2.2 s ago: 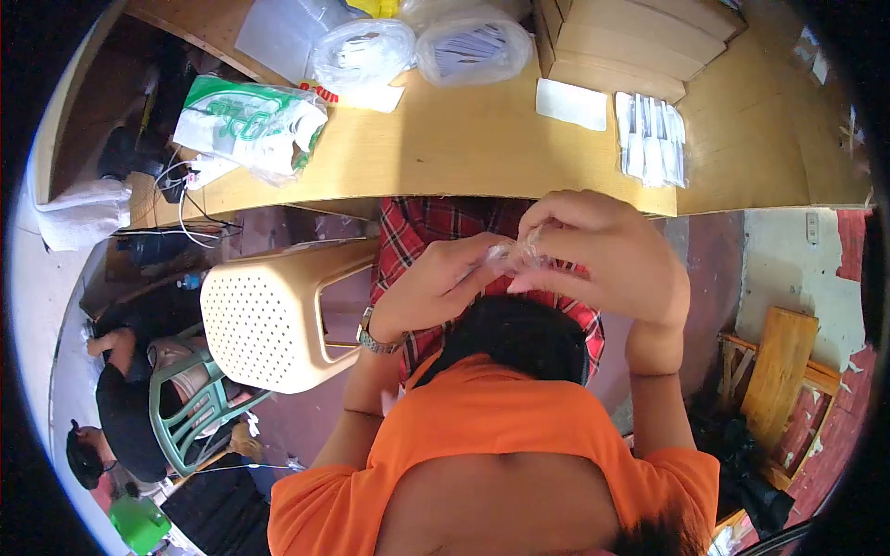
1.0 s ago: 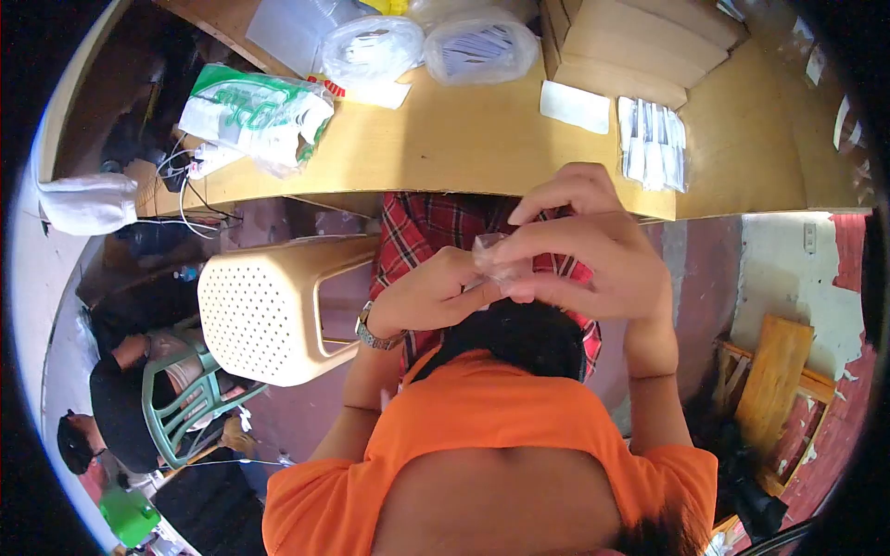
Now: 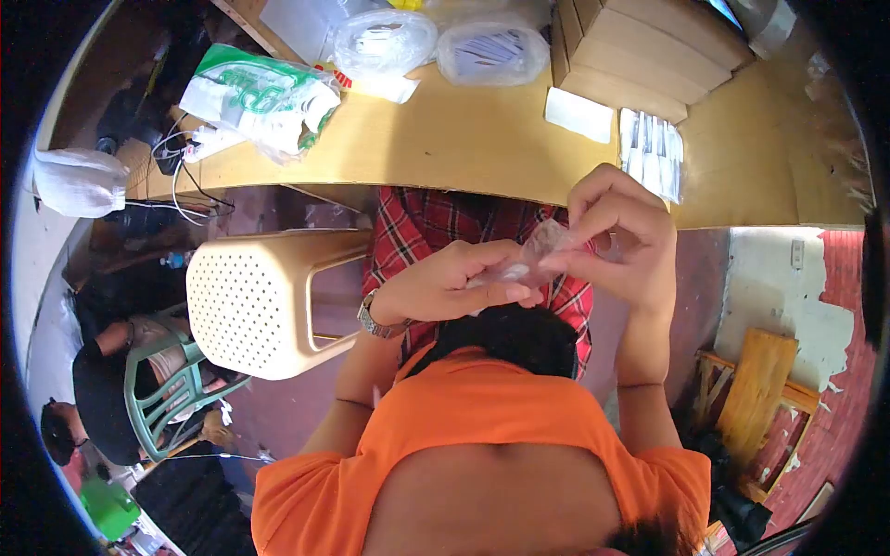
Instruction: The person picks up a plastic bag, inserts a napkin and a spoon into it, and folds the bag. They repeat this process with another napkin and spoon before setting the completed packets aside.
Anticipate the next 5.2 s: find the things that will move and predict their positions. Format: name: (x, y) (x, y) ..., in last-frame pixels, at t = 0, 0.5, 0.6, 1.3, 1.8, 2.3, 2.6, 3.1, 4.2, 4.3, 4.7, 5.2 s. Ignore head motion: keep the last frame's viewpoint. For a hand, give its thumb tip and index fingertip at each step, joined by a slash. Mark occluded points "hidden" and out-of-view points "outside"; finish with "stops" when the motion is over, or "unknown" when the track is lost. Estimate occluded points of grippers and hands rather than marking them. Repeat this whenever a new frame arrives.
clear plastic bag with napkin and spoon: (526, 261) (534, 253) (532, 253) (523, 251) (526, 261) (532, 263) (528, 244) (511, 249) (530, 217) (526, 206) (512, 205) (530, 219)
left hand: (522, 278)/(539, 278) (516, 265)/(538, 262) (513, 264)/(532, 263) (500, 262)/(520, 259) (507, 267)/(528, 271) (508, 275)/(531, 263) (502, 275)/(524, 263) (501, 248)/(514, 230) (499, 217)/(500, 149) (498, 216)/(501, 150) (501, 220)/(499, 156) (498, 226)/(509, 166)
right hand: (551, 260)/(566, 238) (564, 254)/(587, 237) (561, 252)/(583, 219) (544, 286)/(542, 241) (545, 275)/(559, 253) (554, 274)/(563, 273) (550, 262)/(554, 251) (527, 256)/(534, 244) (526, 235)/(537, 208) (525, 233)/(532, 208) (524, 225)/(527, 203) (580, 208)/(588, 184)

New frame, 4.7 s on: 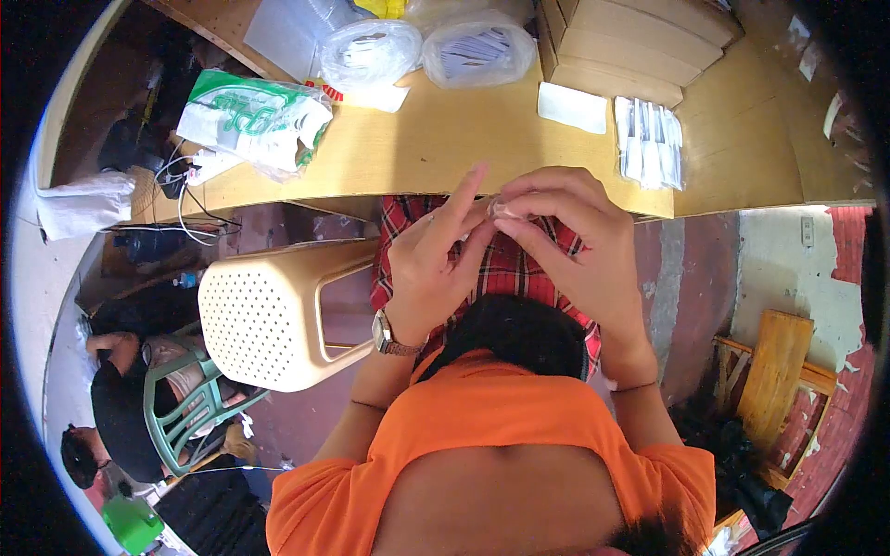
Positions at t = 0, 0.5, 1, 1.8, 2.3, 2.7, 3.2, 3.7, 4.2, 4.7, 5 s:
clear plastic bag with napkin and spoon: (498, 210) (518, 222) (514, 249) (522, 239) (501, 225) (521, 219) (511, 221) (497, 211) (502, 199) (498, 205) (498, 187)
left hand: (490, 225)/(479, 161) (488, 231)/(492, 171) (492, 241)/(509, 187) (499, 247)/(502, 201) (492, 234)/(496, 213) (497, 237)/(502, 213) (509, 243)/(512, 223) (493, 220)/(501, 202) (503, 223)/(499, 193) (495, 218)/(469, 168) (488, 209)/(452, 152)
right hand: (511, 229)/(511, 207) (564, 208)/(570, 183) (535, 247)/(527, 221) (546, 225)/(536, 189) (535, 224)/(532, 203) (509, 222)/(510, 202) (529, 166)/(534, 136) (521, 206)/(497, 178) (520, 197)/(506, 163) (514, 211)/(507, 169) (525, 203)/(520, 180)

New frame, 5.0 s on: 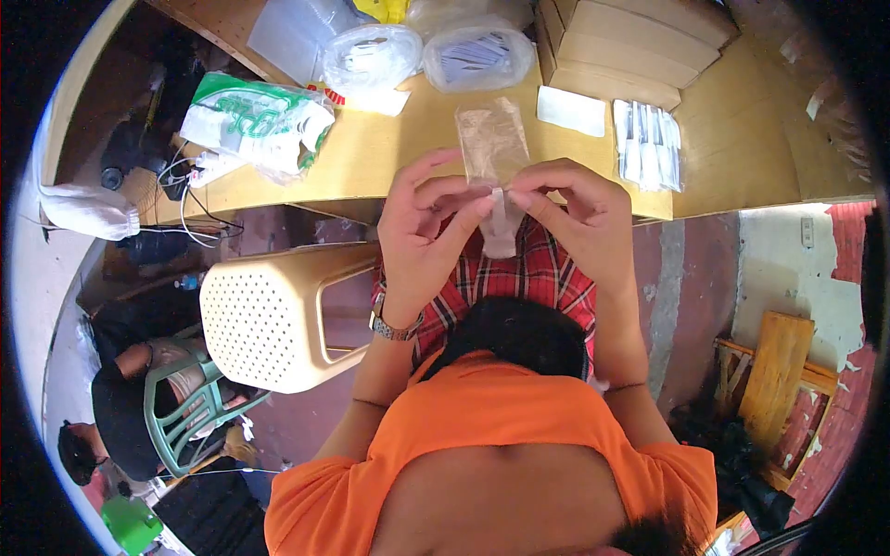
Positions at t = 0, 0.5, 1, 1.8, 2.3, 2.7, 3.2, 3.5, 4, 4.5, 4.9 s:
clear plastic bag with napkin and spoon: (496, 188) (492, 211) (498, 189) (519, 202) (508, 204) (502, 176) (480, 175) (483, 174) (440, 165) (430, 199) (490, 257)
left hand: (486, 209)/(451, 153) (470, 200)/(481, 188) (468, 183)/(478, 172) (507, 215)/(488, 157) (495, 207)/(479, 149) (452, 185)/(469, 163) (490, 219)/(496, 168) (495, 220)/(497, 172) (453, 203)/(455, 159) (449, 273)/(448, 203) (511, 359)/(503, 262)
right hand: (523, 202)/(518, 180) (529, 193)/(527, 172) (539, 188)/(536, 170) (536, 173)/(530, 158) (516, 212)/(513, 181) (526, 232)/(516, 223) (520, 255)/(502, 245) (518, 259)/(502, 254) (537, 253)/(528, 229) (452, 268)/(445, 182) (499, 309)/(497, 225)

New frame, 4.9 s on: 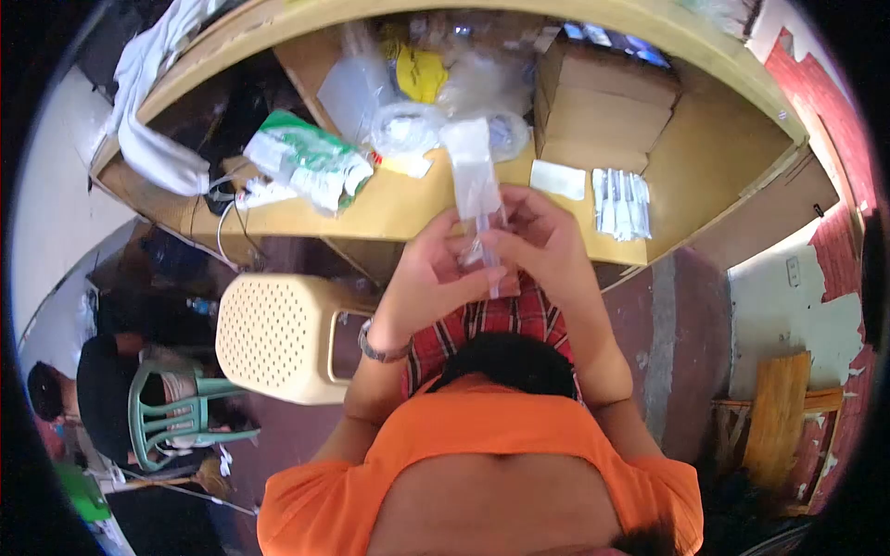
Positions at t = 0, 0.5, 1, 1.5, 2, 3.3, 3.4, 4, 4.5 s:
clear plastic bag with napkin and spoon: (480, 203) (462, 164) (390, 141) (399, 88) (392, 116) (484, 171) stops
left hand: (493, 265)/(487, 209) (479, 220)/(468, 178) (423, 192)/(407, 161) (421, 174)/(409, 154) (423, 184)/(409, 161) (486, 207)/(475, 175) (493, 205)/(483, 173) stops
right hand: (485, 237)/(485, 194) (501, 190)/(501, 154) (387, 80)/(404, 48) (426, 43)/(405, 32) (428, 40)/(405, 32) (513, 175)/(517, 165) (511, 177)/(512, 167) (495, 178)/(498, 167) (498, 182)/(503, 170)

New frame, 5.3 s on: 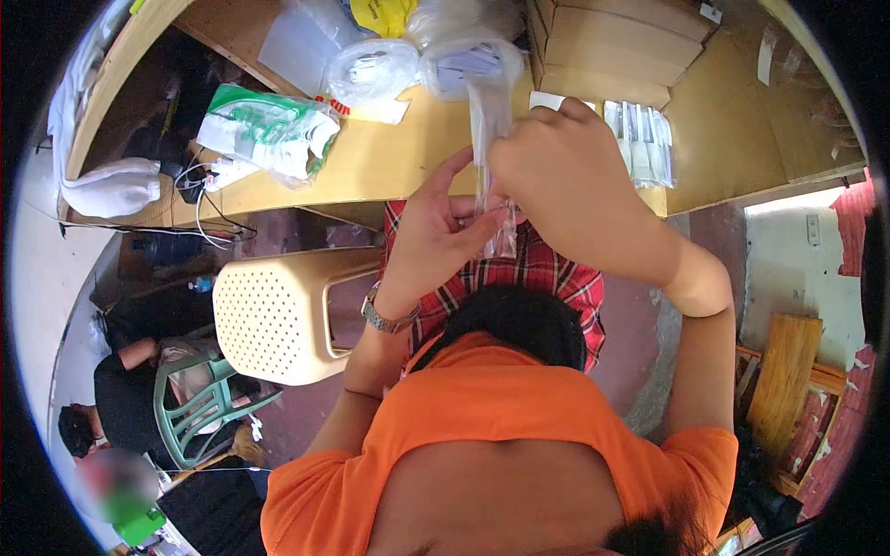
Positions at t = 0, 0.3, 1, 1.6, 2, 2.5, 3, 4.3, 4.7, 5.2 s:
clear plastic bag with napkin and spoon: (489, 160) (493, 174) (479, 209) (474, 212) (467, 197) (506, 187) (507, 206) (511, 206) (509, 219) (457, 203)
left hand: (497, 215)/(472, 153) (502, 220)/(477, 165) (487, 251)/(462, 193) (477, 259)/(458, 195) (475, 248)/(450, 178) (508, 244)/(511, 209) (495, 253)/(506, 236) (424, 212)/(422, 193) (460, 261)/(491, 249) (398, 197)/(385, 174)
right hand: (517, 184)/(514, 172) (509, 193)/(510, 189) (501, 228)/(502, 214) (482, 204)/(452, 97) (452, 228)/(463, 94) (503, 197)/(541, 109) (537, 144)/(516, 137) (556, 148)/(531, 153) (536, 185)/(516, 185) (520, 216)/(510, 207)

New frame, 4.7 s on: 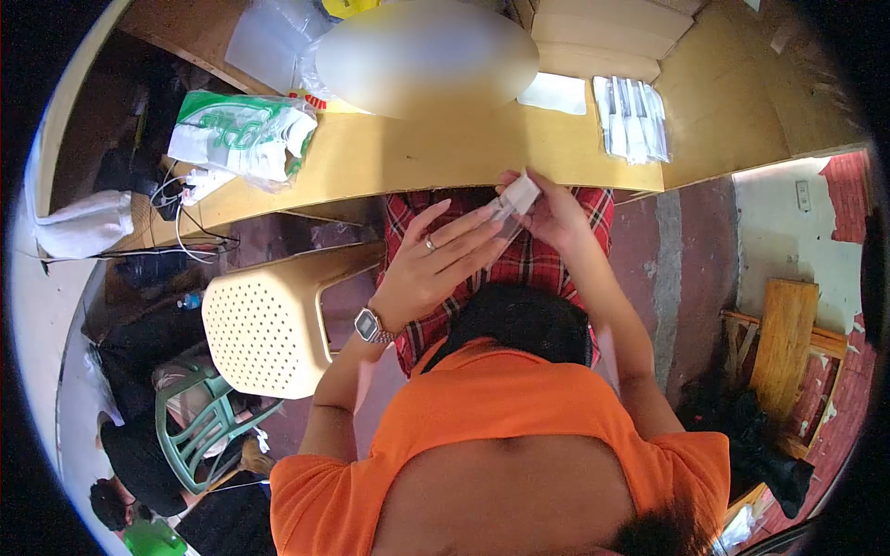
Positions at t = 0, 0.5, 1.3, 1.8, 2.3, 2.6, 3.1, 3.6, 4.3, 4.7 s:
clear plastic bag with napkin and spoon: (509, 206) (453, 193) (539, 181) (553, 157) (617, 143) (643, 121) (646, 114) (649, 116) stops
left hand: (465, 256)/(498, 241) (390, 192)/(373, 168) (475, 210)/(485, 194) (500, 209)/(523, 199) (480, 192)/(514, 199) (453, 185)/(474, 176) (422, 200)/(427, 184) (424, 201)/(429, 184) (412, 201)/(419, 184) (401, 197)/(407, 181)
right hand: (533, 168)/(512, 169) (523, 202)/(510, 193) (530, 199)/(521, 168) (587, 176)/(557, 149) (624, 131)/(614, 134) (648, 104)/(657, 108) (641, 132)/(648, 120) (654, 150)/(652, 134) (622, 105)/(644, 83) (586, 108)/(606, 79)

